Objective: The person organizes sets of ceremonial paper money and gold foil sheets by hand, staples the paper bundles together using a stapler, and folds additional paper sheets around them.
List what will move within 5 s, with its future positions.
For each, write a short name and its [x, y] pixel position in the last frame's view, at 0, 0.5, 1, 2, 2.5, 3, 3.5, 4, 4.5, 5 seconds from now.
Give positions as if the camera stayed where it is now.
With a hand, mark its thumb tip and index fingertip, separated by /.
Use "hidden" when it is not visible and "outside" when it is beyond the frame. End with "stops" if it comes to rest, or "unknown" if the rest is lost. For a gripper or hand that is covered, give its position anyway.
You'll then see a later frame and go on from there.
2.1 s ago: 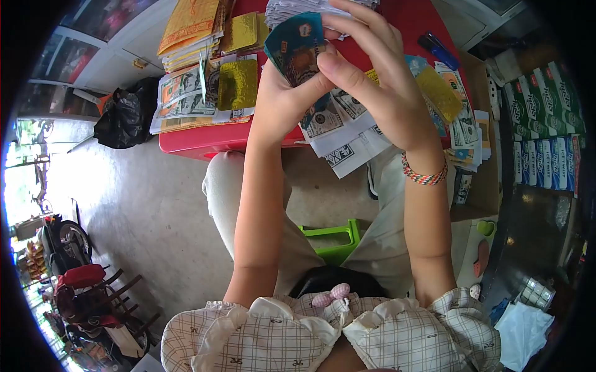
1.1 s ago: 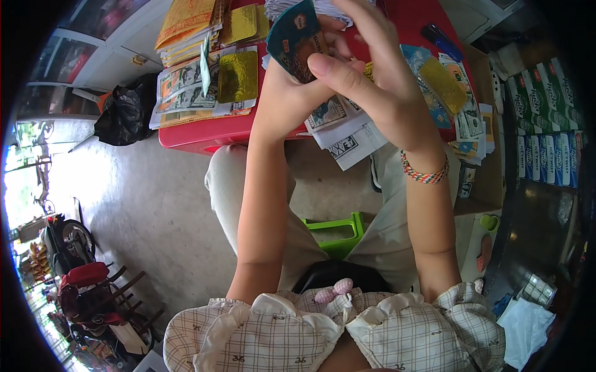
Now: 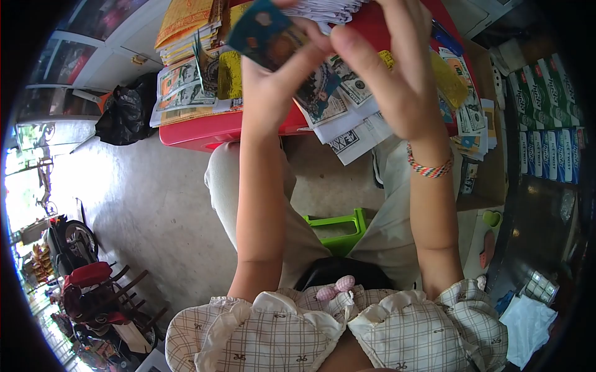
blue ceremonial banknotes: [284, 54] [262, 66] [256, 68] [239, 73] [280, 39] [302, 48] [305, 40] [308, 41] [306, 41] [311, 37]
left hand: [322, 43]/[304, 12] [233, 27]/[229, 13] [206, 37]/[241, 26] [178, 50]/[180, 34] [221, 39]/[209, 16] [236, 37]/[219, 13] [245, 36]/[232, 21] [244, 39]/[233, 17] [242, 42]/[238, 37] [246, 46]/[240, 22]
right hand: [339, 7]/outside [347, 103]/[323, 105] [292, 112]/[304, 55] [289, 94]/[286, 82] [352, 49]/[341, 38] [373, 53]/[362, 43] [374, 38]/[364, 32] [375, 39]/[365, 31] [374, 39]/[363, 30] [379, 36]/[367, 28]

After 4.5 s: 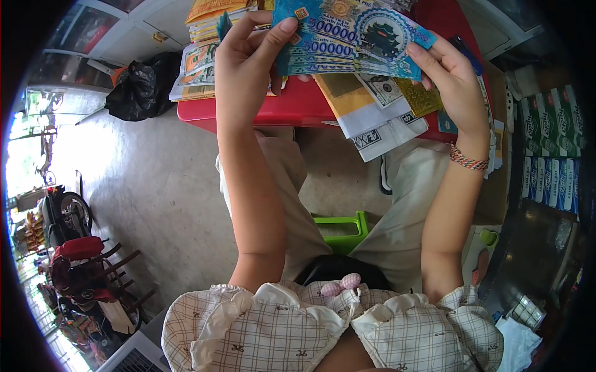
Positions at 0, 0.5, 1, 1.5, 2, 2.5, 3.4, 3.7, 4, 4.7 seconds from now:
blue ceremonial banknotes: [350, 37] [355, 35] [356, 36] [356, 35] [351, 32] [352, 33] [348, 32] [351, 23] [340, 5] [323, 23]
left hand: [292, 26]/[285, 21] [293, 31]/[289, 8] [291, 29]/[286, 13] [287, 25]/[282, 13] [284, 20]/[282, 15] [282, 17]/[280, 18] [277, 16]/[274, 15] [284, 16]/[280, 14] [310, 19]/[307, 14] [272, 19]/[271, 22]
right hand: [412, 47]/[401, 37] [417, 45]/[405, 37] [418, 47]/[406, 36] [421, 45]/[406, 36] [417, 40]/[400, 32] [417, 40]/[400, 32] [414, 41]/[398, 29] [418, 39]/[402, 31] [409, 24]/[391, 16] [390, 37]/[377, 30]

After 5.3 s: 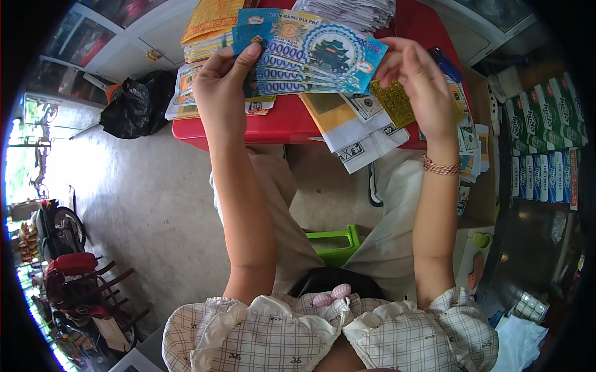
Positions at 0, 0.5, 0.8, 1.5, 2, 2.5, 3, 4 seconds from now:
blue ceremonial banknotes: [305, 54] [286, 46] [240, 13] [338, 70] [338, 94] [348, 101] stops
gold foil sheets: [395, 103] [395, 103] [395, 103] [395, 103] [395, 103] [393, 101] [399, 100] [413, 151]
left hand: [254, 46]/[252, 47] [232, 44]/[234, 43] [182, 18]/[202, 18] [305, 42]/[305, 44] [322, 70]/[314, 69] [337, 75]/[329, 70] [341, 78]/[333, 75] [336, 76]/[328, 73]
right hand: [408, 51]/[379, 47] [385, 49]/[367, 48] [352, 119]/[344, 104] [371, 149]/[356, 120] [398, 164]/[384, 146] [399, 112]/[408, 82] [404, 103]/[419, 74] [421, 140]/[430, 133]

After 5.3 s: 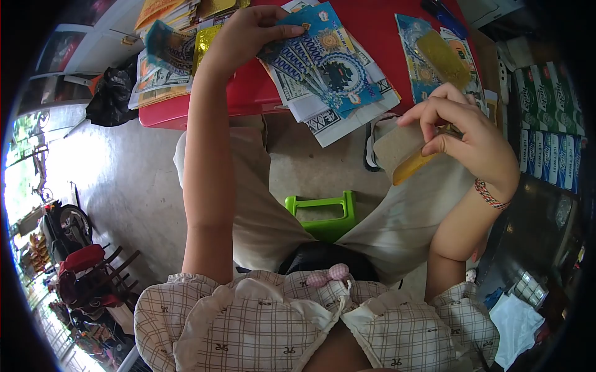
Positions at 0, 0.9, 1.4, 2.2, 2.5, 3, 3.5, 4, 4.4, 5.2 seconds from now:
blue ceremonial banknotes: [322, 60] [322, 60] [324, 60] [324, 61] [327, 61] [325, 62] [325, 62] [321, 59] [318, 51] [317, 48]
gold foil sheets: [406, 153] [414, 158] [480, 275] [506, 252] [429, 130] [419, 113] [386, 109] [381, 100] [375, 94] [353, 106]
right hand: [429, 140]/[432, 134] [431, 141]/[429, 134] [508, 220]/[508, 213] [541, 222]/[539, 208] [451, 92]/[444, 100] [425, 67]/[418, 71] [389, 64]/[391, 76] [400, 79]/[401, 74] [391, 101]/[423, 84] [376, 112]/[366, 119]

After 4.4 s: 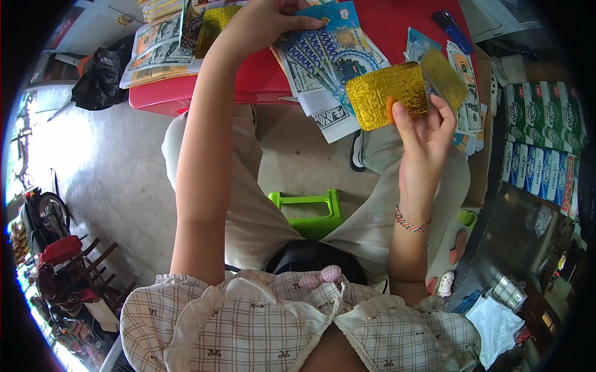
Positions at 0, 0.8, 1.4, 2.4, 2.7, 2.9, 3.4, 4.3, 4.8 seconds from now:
blue ceremonial banknotes: [331, 46] [332, 44] [335, 43] [332, 43] [331, 44] [331, 43] [331, 42] [317, 32] [317, 32]
gold foil sheets: [386, 96] [364, 105] [367, 102] [363, 102] [362, 102] [362, 100] stops
right hand: [402, 105]/[432, 93] [388, 113]/[374, 119] [395, 109]/[378, 109] [379, 113]/[359, 125] [374, 113]/[358, 126] [375, 110]/[355, 123] [369, 107]/[352, 117] stops

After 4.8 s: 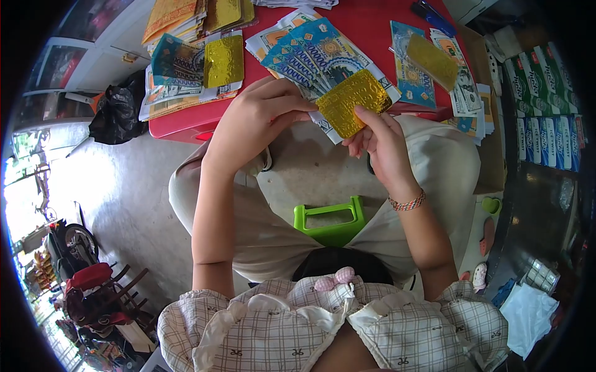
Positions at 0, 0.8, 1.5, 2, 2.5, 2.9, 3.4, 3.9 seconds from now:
gold foil sheets: [353, 103] [358, 109] [357, 115] [353, 116] stops
left hand: [303, 117]/[310, 106] [365, 82]/[367, 72] [392, 91]/[390, 82] stops
right hand: [363, 106]/[351, 119] [361, 107]/[348, 117] [359, 111]/[348, 120] [356, 111]/[343, 123] stops

